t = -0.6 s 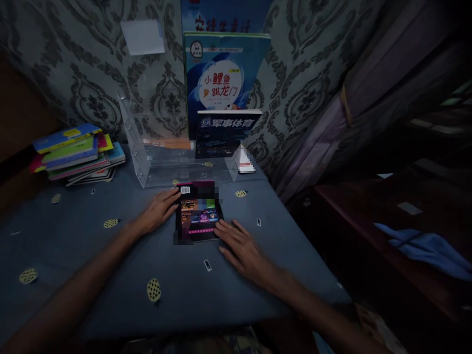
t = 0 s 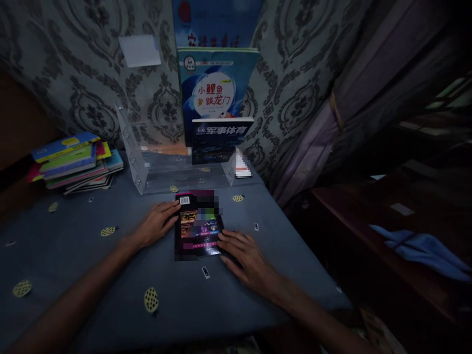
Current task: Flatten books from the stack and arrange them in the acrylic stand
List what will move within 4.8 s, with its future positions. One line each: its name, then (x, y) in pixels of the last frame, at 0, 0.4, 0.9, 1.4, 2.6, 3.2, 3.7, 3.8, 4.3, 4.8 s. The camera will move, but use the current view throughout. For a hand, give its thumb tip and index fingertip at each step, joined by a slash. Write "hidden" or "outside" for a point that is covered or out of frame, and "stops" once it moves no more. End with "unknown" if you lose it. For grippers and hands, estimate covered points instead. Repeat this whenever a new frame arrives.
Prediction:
left hand: (177, 217)/(182, 206) (181, 205)/(187, 199) (181, 204)/(188, 199) (187, 199)/(194, 196) (194, 202)/(205, 194) (196, 201)/(205, 195) (186, 195)/(183, 197) (185, 195)/(185, 197) (195, 201)/(200, 198) (201, 206)/(210, 199)
right hand: (223, 255)/(214, 245) (200, 219)/(196, 208) unknown

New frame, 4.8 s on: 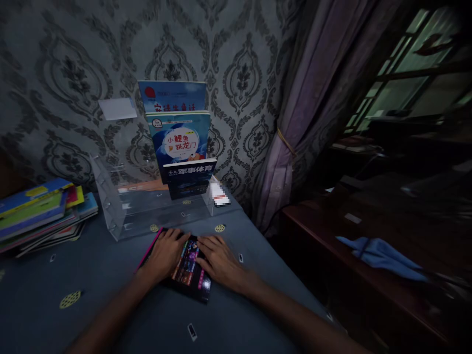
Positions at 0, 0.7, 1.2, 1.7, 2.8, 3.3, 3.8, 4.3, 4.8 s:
purple and pink book: (178, 262) (174, 262) (175, 259) (176, 262) (183, 258) (183, 272) (186, 273) stops
left hand: (181, 244)/(191, 235) (186, 245)/(195, 237) (202, 251)/(205, 241) (208, 275)/(211, 247) (160, 197)/(166, 219) (160, 239)/(161, 239) (165, 249)/(170, 244) (165, 249)/(171, 243) (168, 250)/(173, 240)
right hand: (196, 259)/(192, 245) (204, 250)/(198, 245) (211, 246)/(206, 249) (213, 246)/(208, 250) (218, 227)/(214, 229) (196, 237)/(200, 244) (175, 250)/(168, 241) (178, 256)/(173, 240) (192, 240)/(186, 231)

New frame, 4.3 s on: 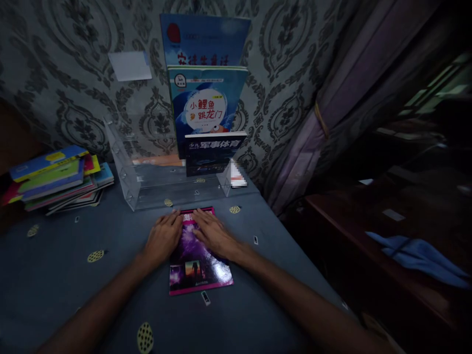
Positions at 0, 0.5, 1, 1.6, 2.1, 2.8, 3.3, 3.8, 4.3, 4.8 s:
left hand: (180, 224)/(185, 219) (183, 225)/(187, 216) (197, 223)/(201, 212) (201, 219)/(206, 210) (204, 218)/(215, 209) (209, 221)/(218, 214) (208, 226)/(219, 223) (211, 234)/(224, 228) (216, 242)/(226, 236) (226, 265)/(228, 237)
right hand: (193, 231)/(188, 216) (208, 218)/(201, 208) (215, 207)/(206, 200) (220, 206)/(211, 200) (221, 204)/(214, 195) (224, 227)/(212, 219) (226, 233)/(214, 227) (228, 246)/(217, 237) (232, 255)/(221, 246) (233, 280)/(226, 255)

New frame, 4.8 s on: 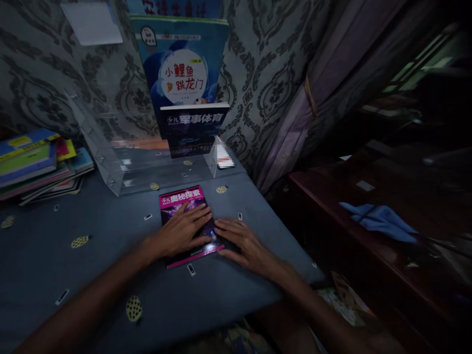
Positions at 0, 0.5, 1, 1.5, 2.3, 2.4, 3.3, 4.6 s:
purple and pink book: (189, 224) (187, 214) (184, 211) (184, 210) (185, 211) (185, 211) (185, 211) (187, 215)
left hand: (211, 240)/(214, 215) (207, 248)/(214, 210) (206, 243)/(212, 213) (206, 240)/(213, 224) (200, 239)/(210, 231) (200, 239)/(209, 231) (156, 265)/(177, 248) (170, 209)/(174, 200)
right hand: (218, 252)/(211, 231) (214, 242)/(207, 225) (216, 237)/(207, 228) (219, 241)/(208, 233) (224, 240)/(213, 235) (224, 240)/(213, 235) (218, 243)/(210, 239) (186, 201)/(185, 189)

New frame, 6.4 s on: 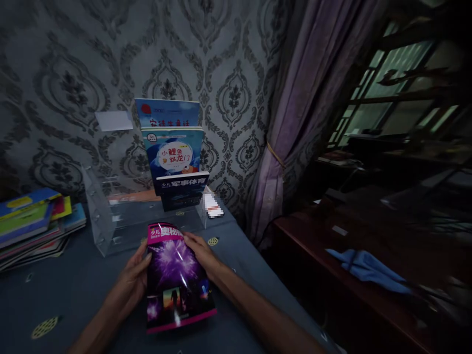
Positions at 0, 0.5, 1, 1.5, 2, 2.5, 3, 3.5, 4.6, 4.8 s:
purple and pink book: (176, 274) (170, 263) (167, 276) (177, 283) (184, 191) (183, 186) stops
left hand: (155, 252)/(154, 235) (144, 242)/(152, 236) (156, 268)/(151, 258) (158, 267)/(159, 253) (163, 198)/(164, 194) (162, 187)/(165, 179) (162, 193)/(159, 190) (163, 192)/(163, 192) (163, 185)/(160, 192) (163, 185)/(161, 192)
right hand: (183, 236)/(180, 231) (178, 255)/(190, 213) (184, 266)/(193, 231) (192, 267)/(184, 252) (204, 196)/(200, 193) (201, 184)/(197, 180) (204, 189)/(203, 180) (201, 188)/(197, 188) (201, 182)/(197, 183) (201, 182)/(197, 184)

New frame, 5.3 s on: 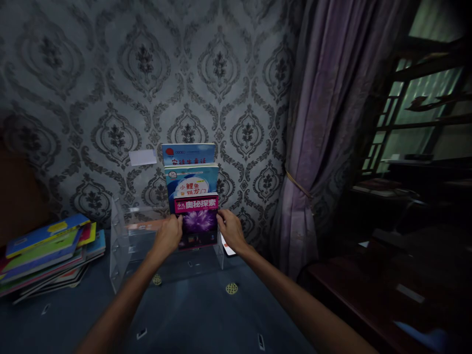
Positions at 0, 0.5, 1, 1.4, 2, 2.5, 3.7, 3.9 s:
left hand: (180, 217)/(179, 224) (180, 218)/(178, 224) (181, 218)/(177, 224) (181, 218)/(177, 223) (177, 214)/(178, 222) (177, 208)/(178, 215) stops
right hand: (218, 215)/(214, 218) (218, 213)/(213, 211) (218, 214)/(213, 213) (212, 207)/(208, 192) (210, 205)/(203, 191) (210, 205)/(203, 193) (218, 210)/(211, 195) (218, 212)/(212, 195)

